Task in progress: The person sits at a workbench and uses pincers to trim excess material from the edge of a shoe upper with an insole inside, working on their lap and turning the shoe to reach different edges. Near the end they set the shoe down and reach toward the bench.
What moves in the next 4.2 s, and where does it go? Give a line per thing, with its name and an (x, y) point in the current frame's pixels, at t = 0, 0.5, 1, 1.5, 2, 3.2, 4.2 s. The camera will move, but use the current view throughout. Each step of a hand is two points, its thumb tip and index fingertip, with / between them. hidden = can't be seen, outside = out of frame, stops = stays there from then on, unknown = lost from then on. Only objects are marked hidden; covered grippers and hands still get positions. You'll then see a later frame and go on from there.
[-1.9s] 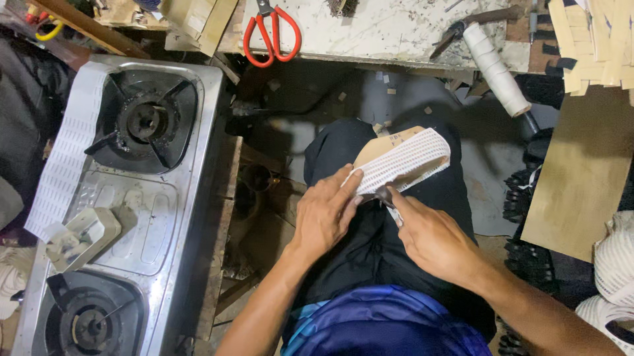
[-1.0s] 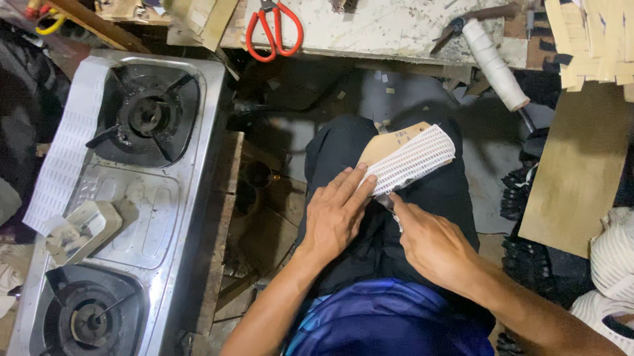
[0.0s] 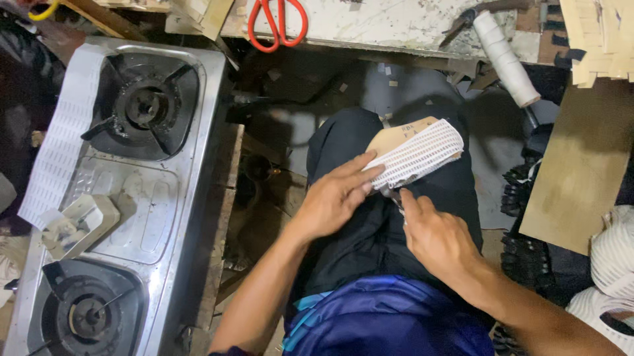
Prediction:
pincers with white-wrapped handles: (398, 203) (407, 202) (413, 194) (422, 187) (444, 179) (430, 175) (401, 186)
left hand: (369, 191)/(383, 164) (376, 195)/(402, 170) (387, 183)/(405, 155) (401, 173)/(415, 139) (395, 176)/(413, 139) (401, 167)/(403, 141) (362, 186)/(364, 146)
right hand: (407, 221)/(408, 190) (418, 225)/(413, 189) (417, 218)/(411, 181) (432, 208)/(429, 175) (447, 199)/(448, 168) (439, 188)/(448, 185) (401, 201)/(407, 192)

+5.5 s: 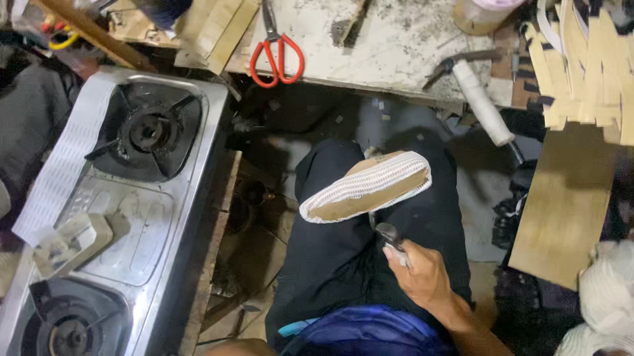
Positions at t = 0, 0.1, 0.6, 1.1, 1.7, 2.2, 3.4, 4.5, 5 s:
white woven shoe on a wooden last: (368, 187) (368, 187) (372, 178) (382, 168) (384, 187) (387, 190) (399, 189) (397, 180) (395, 179)
pincers with white-wrapped handles: (395, 245) (386, 250) (424, 241) (423, 243) (372, 234) (379, 231) (406, 221) (418, 196) (426, 189)
left hand: outside outside/(401, 348) (416, 235)/(441, 193) (385, 168)/(381, 127) (348, 220)/(360, 192) (351, 225)/(364, 196) (378, 209)/(389, 177) (379, 192)/(390, 157) (359, 218)/(343, 171)
right hand: (390, 251)/(399, 254) (382, 255)/(392, 256) (414, 242)/(413, 230) (414, 243)/(413, 225) (371, 244)/(367, 225) (382, 248)/(385, 220) (414, 241)/(417, 212) (422, 206)/(428, 201) (423, 199)/(425, 194)

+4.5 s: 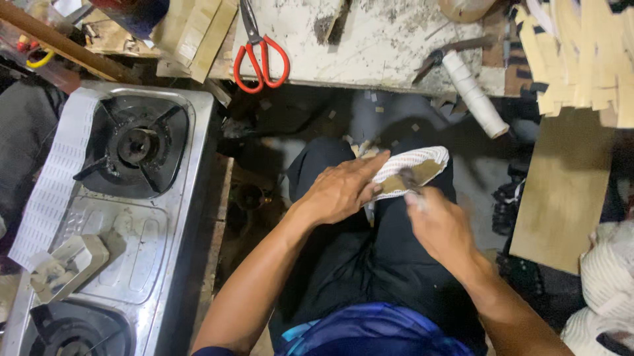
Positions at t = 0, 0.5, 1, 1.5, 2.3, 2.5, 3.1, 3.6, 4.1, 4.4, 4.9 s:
white woven shoe on a wooden last: (392, 175) (389, 174) (390, 182) (378, 198) (371, 248) (373, 242) (391, 244) (390, 248) (392, 251) (391, 251) (425, 274)
pincers with white-wrapped handles: (414, 192) (422, 184) (431, 215) (446, 205) (399, 74) (379, 33) (435, 218) (427, 229) (434, 233) (429, 228) (492, 245)
left hand: (375, 190)/(383, 153) (356, 217)/(337, 171) (349, 216)/(345, 179) (337, 235)/(340, 199) (354, 241)/(355, 191) (371, 230)/(354, 177) (403, 224)/(399, 170) (401, 227)/(408, 174) (406, 223)/(411, 185) (405, 223)/(410, 183) (425, 313)/(444, 276)
right hand: (418, 201)/(424, 196) (418, 195)/(421, 189) (425, 223)/(422, 231) (444, 221)/(437, 214) (413, 87)/(405, 74) (395, 54)/(388, 35) (459, 236)/(426, 197) (448, 247)/(425, 204) (435, 250)/(428, 220) (446, 253)/(433, 208) (519, 268)/(485, 225)

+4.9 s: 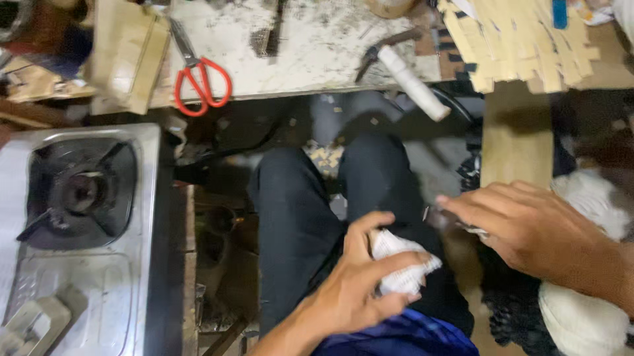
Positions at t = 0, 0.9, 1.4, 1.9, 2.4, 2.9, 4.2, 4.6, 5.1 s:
white woven shoe on a wooden last: (400, 262) (434, 297) (400, 269) (390, 246) (353, 240) (368, 240) (366, 242) (365, 246) (363, 248)
pincers with white-wrapped handles: (458, 222) (449, 270) (438, 233) (325, 67) (383, 91) (402, 207) (395, 213) (401, 220) (387, 222)
left hand: (407, 300)/(417, 261) (418, 337)/(457, 321) (394, 299)/(416, 273) (395, 273)/(399, 238) (362, 223)/(346, 182) (379, 213)/(369, 167) (376, 212)/(375, 174) (376, 208)/(376, 179) (367, 210)/(371, 186)
right hand: (486, 237)/(448, 203) (501, 277)/(454, 239) (470, 248)/(435, 203) (355, 80)/(353, 70) (374, 106)/(373, 116) (426, 220)/(399, 188) (410, 234)/(401, 195) (405, 237)/(395, 198) (391, 241)/(392, 206)

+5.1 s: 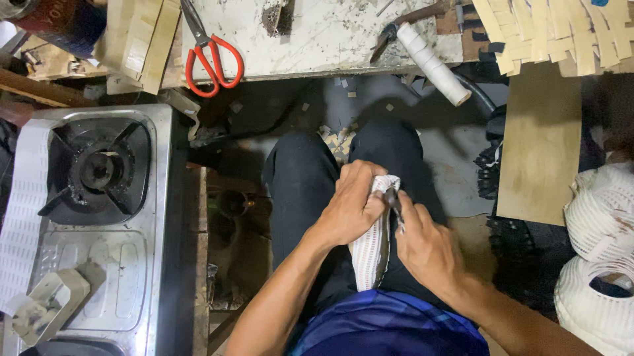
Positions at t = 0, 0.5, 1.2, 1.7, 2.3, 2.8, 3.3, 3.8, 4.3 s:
white woven shoe on a wooden last: (371, 235) (375, 238) (368, 233) (364, 232) (326, 188) stops
pincers with white-wrapped handles: (397, 211) (396, 211) (431, 233) (383, 227) (366, 210) (370, 217) (355, 204) (350, 216) (351, 221)
left hand: (377, 197)/(383, 173) (377, 205)/(386, 179) (351, 167)/(371, 173) (339, 166)/(358, 171) (313, 200)/(311, 175) (315, 206)/(313, 184) (316, 209)/(314, 183) (307, 210)/(305, 182) (311, 215)/(310, 191)
right hand: (401, 229)/(403, 194) (401, 224)/(408, 218) (415, 235)/(412, 223) (390, 243)/(400, 234) (364, 216)/(356, 217) (376, 230)/(353, 213) (392, 216)/(346, 182) (365, 233)/(333, 191) (359, 240)/(339, 197)

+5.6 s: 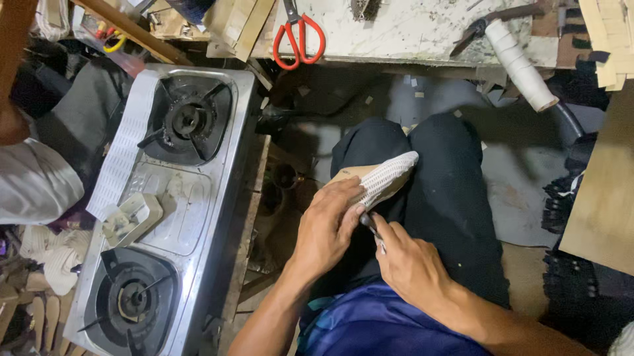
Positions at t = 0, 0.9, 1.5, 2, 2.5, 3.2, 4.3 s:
white woven shoe on a wooden last: (371, 185) (406, 170) (408, 164) (406, 163) stops
pincers with white-wrapped handles: (374, 231) (431, 259) stops
hammer with white-wrapped handle: (515, 56) (515, 56) (515, 56) (515, 56) (531, 198) (493, 255) (423, 171)
left hand: (356, 210)/(361, 190) (357, 177)/(365, 167) (363, 175)/(371, 164) (374, 194)/(373, 165) (372, 190)/(369, 161) (377, 192)/(362, 153) (382, 191)/(363, 147)
right hand: (380, 245)/(376, 213) (388, 194)/(384, 177) (393, 198)/(376, 173) (485, 89)/(491, 69) (473, 187)/(486, 163) (446, 243)/(438, 233) (423, 206)/(430, 178)

